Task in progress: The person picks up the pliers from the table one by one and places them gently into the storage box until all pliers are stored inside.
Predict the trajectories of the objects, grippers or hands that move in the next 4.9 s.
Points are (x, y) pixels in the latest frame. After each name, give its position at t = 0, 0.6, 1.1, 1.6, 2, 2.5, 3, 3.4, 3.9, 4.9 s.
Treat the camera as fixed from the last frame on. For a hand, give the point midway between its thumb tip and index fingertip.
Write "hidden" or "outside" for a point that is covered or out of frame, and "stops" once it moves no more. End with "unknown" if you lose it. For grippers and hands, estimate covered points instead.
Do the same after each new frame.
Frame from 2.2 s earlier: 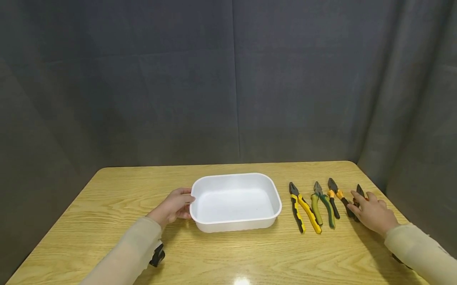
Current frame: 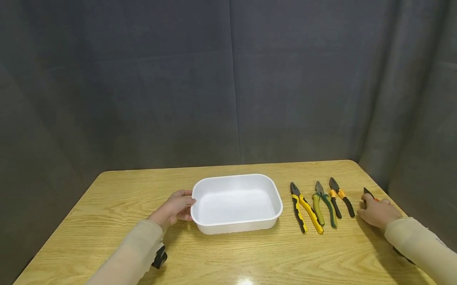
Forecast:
red-orange and black needle-nose pliers: (373, 199) (368, 191) (355, 187) (349, 185) (345, 185) (337, 185) (325, 186) (318, 186) (308, 185) (292, 187)
right hand: (355, 200) (349, 195) (339, 194) (334, 191) (330, 192) (323, 194) (314, 195) (308, 195) (299, 195) (285, 197)

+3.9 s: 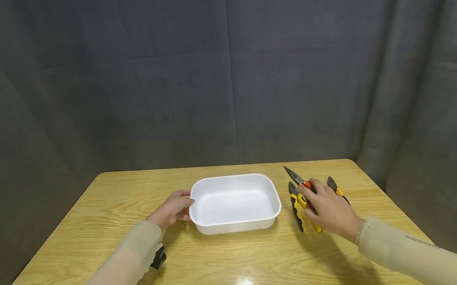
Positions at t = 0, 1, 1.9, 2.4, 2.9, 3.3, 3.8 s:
red-orange and black needle-nose pliers: (306, 184) (290, 187) (279, 189) (272, 189) (264, 189) (259, 189) (252, 192)
right hand: (297, 194) (283, 197) (274, 198) (269, 199) (262, 199) (259, 199) (256, 201)

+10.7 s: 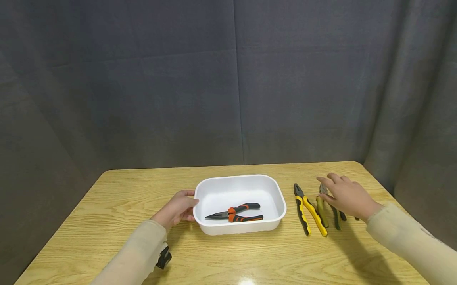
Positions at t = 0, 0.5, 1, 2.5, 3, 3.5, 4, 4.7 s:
light orange and black combination pliers: hidden (341, 195) (341, 195) hidden hidden hidden (346, 192) (343, 185)

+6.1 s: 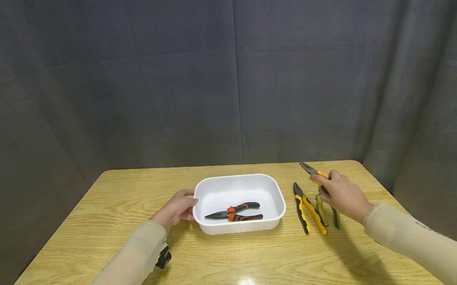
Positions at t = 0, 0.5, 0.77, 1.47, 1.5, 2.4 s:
light orange and black combination pliers: (319, 176) (312, 175) (307, 176) (289, 174) (287, 174) (263, 179)
right hand: (311, 184) (304, 183) (301, 184) (284, 182) (283, 183) (264, 187)

